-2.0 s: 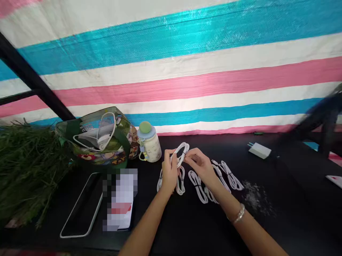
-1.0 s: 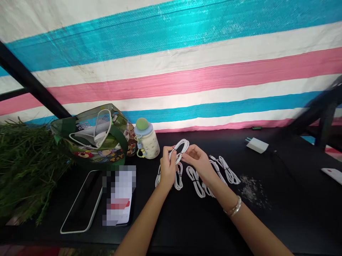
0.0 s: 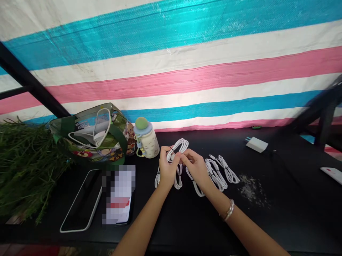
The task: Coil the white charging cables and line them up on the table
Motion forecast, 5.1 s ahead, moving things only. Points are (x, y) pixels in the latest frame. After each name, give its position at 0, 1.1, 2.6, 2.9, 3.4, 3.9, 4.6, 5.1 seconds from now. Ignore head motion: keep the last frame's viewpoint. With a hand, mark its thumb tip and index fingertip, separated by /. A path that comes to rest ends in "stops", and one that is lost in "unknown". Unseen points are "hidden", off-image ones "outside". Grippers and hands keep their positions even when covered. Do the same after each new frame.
coiled white charging cable: (177, 149) (176, 151) (180, 153) (181, 153) stops
left hand: (178, 152)/(171, 153) (177, 153)/(174, 150) (178, 148)/(174, 158) (181, 148)/(176, 158) (181, 148)/(179, 153) (178, 151)/(179, 150) (177, 151)/(179, 149) (178, 151)/(180, 148)
right hand: (176, 153)/(180, 161) (177, 155)/(173, 160) (177, 154)/(177, 157) (177, 155)/(175, 150) (179, 154)/(178, 152) stops

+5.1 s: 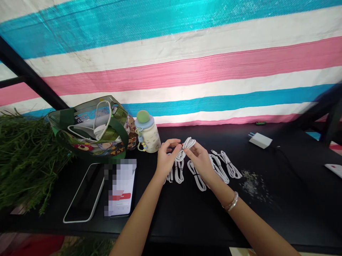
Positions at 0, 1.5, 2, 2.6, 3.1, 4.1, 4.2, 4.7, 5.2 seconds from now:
coiled white charging cable: (184, 148) (183, 151) (182, 152) (180, 154) (180, 154) (187, 148) stops
left hand: (180, 146)/(181, 142) (179, 147)/(183, 146) (178, 150)/(181, 150) (178, 152)/(176, 152) (177, 150)/(170, 153) (182, 143)/(183, 145) (181, 144)/(182, 145) (179, 146)/(184, 144) (185, 141)/(185, 146)
right hand: (179, 149)/(180, 146) (182, 147)/(182, 153) (182, 150)/(175, 151) (176, 153)/(182, 156) (176, 152)/(186, 156) (185, 145)/(183, 145) (184, 146)/(185, 147) (184, 146)/(185, 147) (190, 145)/(184, 145)

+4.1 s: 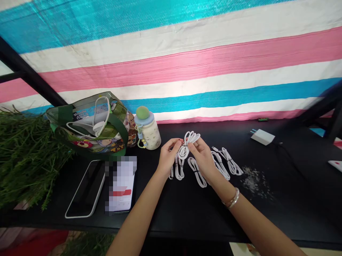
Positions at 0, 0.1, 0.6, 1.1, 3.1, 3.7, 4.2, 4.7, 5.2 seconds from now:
coiled white charging cable: (187, 144) (187, 144) (187, 144) (189, 144) (191, 133) (190, 142) stops
left hand: (182, 140)/(183, 142) (181, 140)/(183, 142) (179, 143)/(184, 141) (185, 138)/(185, 142) (205, 145)/(210, 134) (182, 142)/(186, 141) (182, 143)/(187, 140) (182, 143)/(186, 143) (182, 144)/(185, 142)
right hand: (186, 141)/(184, 142) (184, 142)/(186, 144) (184, 142)/(185, 143) (190, 141)/(184, 142) (199, 137)/(207, 139) (189, 138)/(190, 145) (188, 139)/(184, 142) (190, 139)/(185, 144) (190, 139)/(186, 145)

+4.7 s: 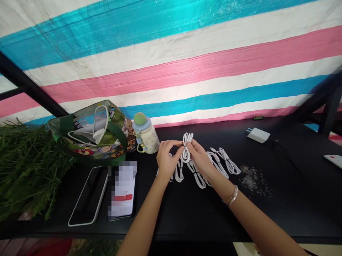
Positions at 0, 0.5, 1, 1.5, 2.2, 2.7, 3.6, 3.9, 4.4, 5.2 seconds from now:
right hand: (186, 142)/(183, 147) (186, 142)/(184, 148) (186, 141)/(185, 147) (188, 142)/(187, 149) (184, 142)/(185, 146) (182, 144)/(185, 145) (188, 143)/(184, 144) (187, 143)/(182, 145) (186, 142)/(183, 142) (193, 137)/(192, 138)

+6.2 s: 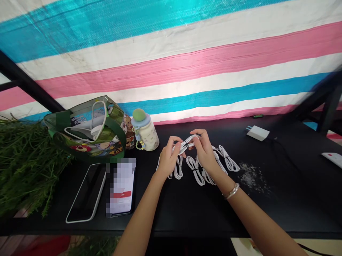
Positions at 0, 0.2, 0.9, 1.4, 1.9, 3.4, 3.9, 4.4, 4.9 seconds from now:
coiled white charging cable: (186, 144) (186, 144) (186, 144) (177, 140) (178, 142) (184, 148) stops
left hand: (180, 143)/(182, 144) (180, 143)/(182, 143) (181, 142)/(185, 138) (171, 141)/(175, 135) (171, 142)/(175, 138) (179, 146)/(181, 145) (173, 143)/(178, 141) (176, 144)/(181, 142) (176, 144)/(181, 142)
right hand: (191, 135)/(190, 135) (191, 135)/(191, 134) (190, 136)/(190, 135) (178, 146)/(180, 143) (186, 142)/(178, 147) (186, 140)/(185, 145) (188, 138)/(187, 144) stops

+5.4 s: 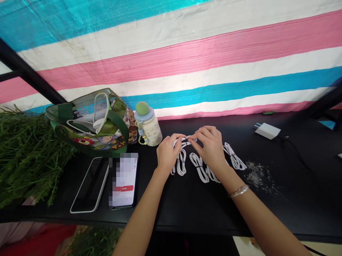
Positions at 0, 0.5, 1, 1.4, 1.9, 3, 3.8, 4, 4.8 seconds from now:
left hand: (177, 139)/(184, 137) (180, 139)/(183, 139) (183, 137)/(185, 138) (184, 137)/(186, 137) (182, 136)/(185, 136) (182, 136)/(184, 138) (183, 137)/(185, 136) (181, 135)/(184, 134) (187, 137)/(190, 138)
right hand: (189, 136)/(188, 140) (188, 137)/(189, 145) (187, 142)/(188, 146) (186, 138)/(189, 147) (185, 138)/(184, 145) (187, 139)/(184, 144) (190, 136)/(191, 144) (201, 129)/(198, 133) (199, 130)/(194, 135)

